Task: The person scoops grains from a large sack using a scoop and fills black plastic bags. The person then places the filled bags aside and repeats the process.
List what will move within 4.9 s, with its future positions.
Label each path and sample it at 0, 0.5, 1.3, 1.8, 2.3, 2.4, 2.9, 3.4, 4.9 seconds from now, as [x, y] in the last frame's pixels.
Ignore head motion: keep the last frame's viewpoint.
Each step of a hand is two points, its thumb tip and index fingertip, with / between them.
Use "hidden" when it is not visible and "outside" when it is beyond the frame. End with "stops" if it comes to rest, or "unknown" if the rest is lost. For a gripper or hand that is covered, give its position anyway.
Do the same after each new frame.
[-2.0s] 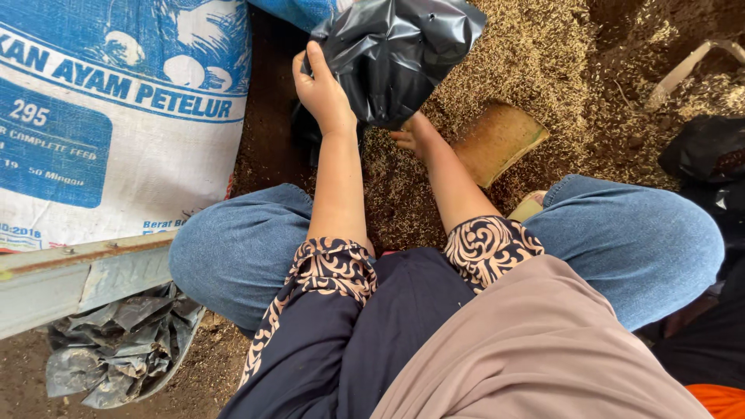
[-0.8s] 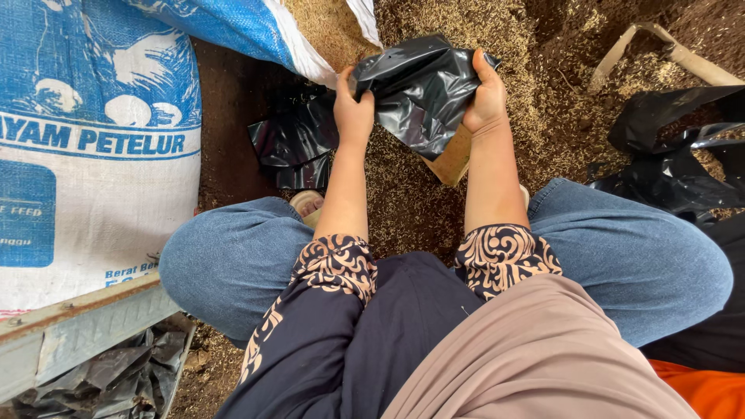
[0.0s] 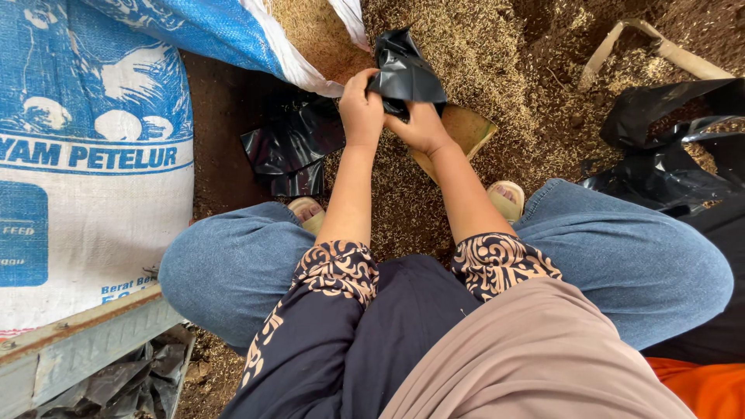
black plastic bag: [405, 76] [430, 52] [420, 93] [425, 93] [410, 103] [409, 116] [389, 127] [391, 122] [396, 120]
yellowish-brown scoop: [460, 137] [460, 137] [460, 137] [460, 137] [460, 137] [460, 137] [460, 137] [460, 137] [470, 112]
left hand: [373, 88]/[377, 68] [398, 101]/[383, 86] [360, 76]/[358, 76] [414, 118]/[410, 67] [370, 88]/[374, 74] [370, 91]/[375, 77] [374, 126]/[359, 103] [364, 120]/[358, 111] [404, 99]/[376, 72]
right hand: [387, 114]/[392, 86] [465, 56]/[452, 51] [464, 60]/[450, 67] [426, 59]/[414, 72] [408, 137]/[415, 121] [404, 141]/[411, 124] [379, 152]/[383, 134] [394, 133]/[396, 129] [480, 133]/[508, 124]

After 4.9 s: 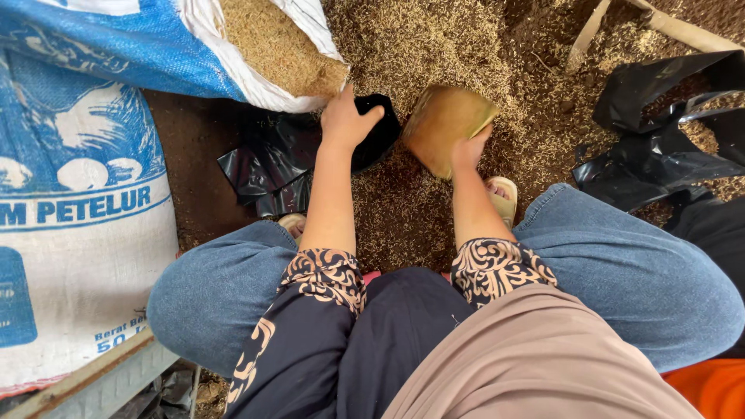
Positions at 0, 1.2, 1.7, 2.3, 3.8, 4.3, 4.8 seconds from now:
black plastic bag: [375, 130] [374, 122] [398, 127] [399, 117] [409, 141] stops
yellowish-brown scoop: [447, 128] outside [501, 45] [485, 71] [532, 81] outside outside
left hand: [380, 111]/[347, 83] [472, 43]/[451, 23] [374, 98]/[375, 95] [377, 79]/[364, 88] [361, 96]/[364, 100] outside outside
right hand: [466, 131]/[495, 118] [483, 72]/[515, 57] [485, 75]/[510, 73] [504, 51]/[509, 57] [537, 98]/[575, 91] [511, 33]/[539, 32] [511, 13]/[534, 12]

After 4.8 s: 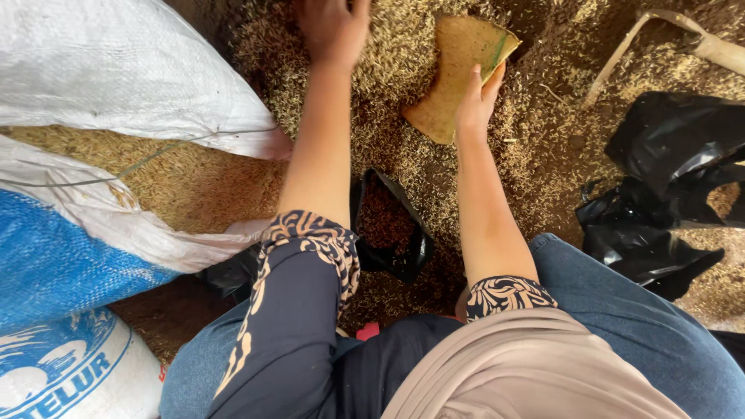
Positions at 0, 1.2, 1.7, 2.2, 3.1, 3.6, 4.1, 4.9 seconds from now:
black plastic bag: [388, 225] [388, 225] [364, 228] [368, 219] [393, 221] [393, 221] [385, 217] [385, 227]
yellowish-brown scoop: [460, 77] [439, 145] [394, 199] [379, 208] [445, 139] [447, 142] [445, 151] [458, 138]
left hand: outside [355, 229]/[322, 201] [328, 214]/[322, 212] [323, 217]/[320, 218] [354, 139]/[322, 132] [407, 150]/[398, 129] [366, 193]/[357, 183] [354, 233]/[333, 215]
right hand: [477, 67]/[505, 56] [467, 147]/[478, 136] [404, 205]/[442, 168] [395, 221]/[416, 196] [457, 143]/[491, 129] [455, 149]/[481, 142] [463, 157]/[507, 113] [458, 178]/[465, 174]

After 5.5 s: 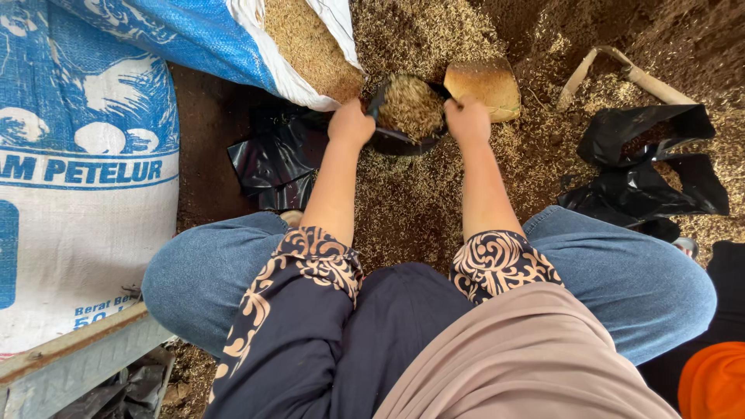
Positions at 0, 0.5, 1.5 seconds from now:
black plastic bag: [410, 114] [414, 117] [428, 142]
left hand: [365, 119]/[360, 113] [378, 132]/[372, 132] [409, 141]/[408, 142]
right hand: [452, 108]/[455, 115] [450, 103]/[452, 107] [413, 149]/[406, 138]

